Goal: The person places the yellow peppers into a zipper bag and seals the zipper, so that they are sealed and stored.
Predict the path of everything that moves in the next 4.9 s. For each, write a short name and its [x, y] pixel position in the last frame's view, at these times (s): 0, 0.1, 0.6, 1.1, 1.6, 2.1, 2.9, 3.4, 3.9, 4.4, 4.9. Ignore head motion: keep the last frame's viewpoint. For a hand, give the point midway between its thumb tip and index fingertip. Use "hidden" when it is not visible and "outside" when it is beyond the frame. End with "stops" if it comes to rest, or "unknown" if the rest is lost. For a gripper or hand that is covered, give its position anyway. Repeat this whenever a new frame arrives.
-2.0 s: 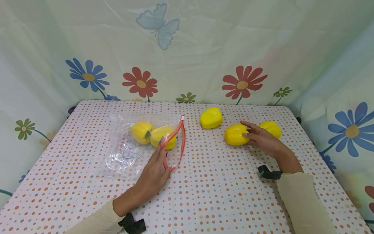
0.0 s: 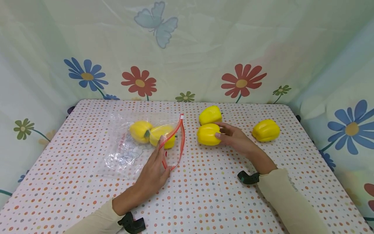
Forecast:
yellow bell pepper: [209, 135] [207, 134] [198, 135] [190, 136] [185, 138] [177, 141] [174, 144] [173, 145] [171, 146] [169, 147] [167, 148]
right hand: [222, 129] [220, 129] [211, 129] [203, 130] [197, 132] [190, 134] [194, 131] [194, 134] [192, 136] [188, 137] [185, 138]

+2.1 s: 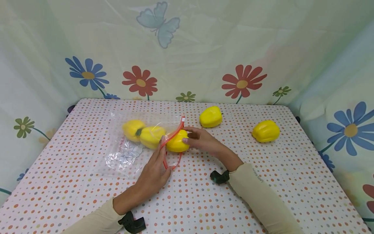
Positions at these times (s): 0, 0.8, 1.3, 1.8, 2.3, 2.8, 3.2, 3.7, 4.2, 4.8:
yellow bell pepper: [178, 141] [175, 144] [174, 145] [172, 145] [169, 147] [168, 148] stops
right hand: [190, 134] [194, 131] [195, 134] [192, 136] [189, 137] [185, 138] [183, 140] [181, 141] [201, 123] [222, 105]

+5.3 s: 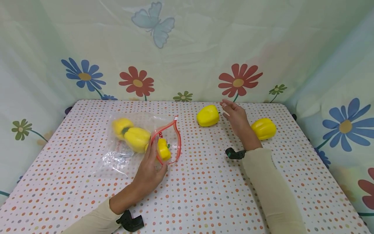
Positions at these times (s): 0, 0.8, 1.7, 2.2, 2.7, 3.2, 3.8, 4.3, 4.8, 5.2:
yellow bell pepper: [208, 116] [208, 116] [204, 119] [196, 125] [186, 134] [180, 138] [175, 140] [172, 140] [169, 138] [168, 135]
right hand: [231, 102] [224, 108] [221, 113] [213, 119] [202, 129] [196, 132] [192, 135] [188, 135] [185, 134] [184, 132]

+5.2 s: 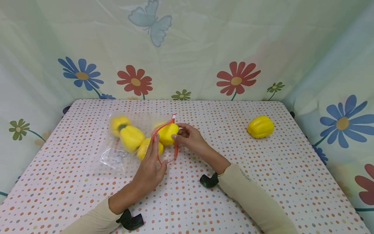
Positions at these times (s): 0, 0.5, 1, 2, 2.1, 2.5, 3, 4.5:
yellow bell pepper: [166, 133] [160, 129] [155, 129] [148, 129] stops
right hand: [183, 130] [184, 129] [180, 129] [173, 132] [172, 133] [172, 131] [173, 131] [220, 118]

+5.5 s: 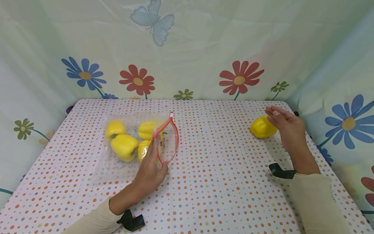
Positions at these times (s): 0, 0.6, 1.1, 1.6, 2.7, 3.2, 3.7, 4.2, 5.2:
yellow bell pepper: [264, 127] [264, 127] [263, 127] [259, 127] [232, 123] [212, 126] [195, 129] [182, 133] [168, 133]
right hand: [280, 109] [285, 115] [279, 121] [276, 123] [248, 120] [227, 123] [210, 126] [197, 129] [183, 130]

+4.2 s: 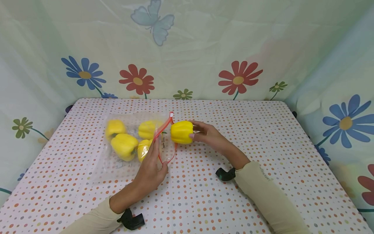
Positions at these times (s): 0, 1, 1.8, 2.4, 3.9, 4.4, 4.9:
yellow bell pepper: [182, 132] [167, 133] [164, 134] [164, 133] [159, 132] stops
left hand: [171, 150] [172, 150] [169, 149] [170, 149] [178, 143] [178, 124] [172, 103]
right hand: [197, 128] [182, 129] [185, 131] [183, 131] [189, 118] [182, 113] [178, 116]

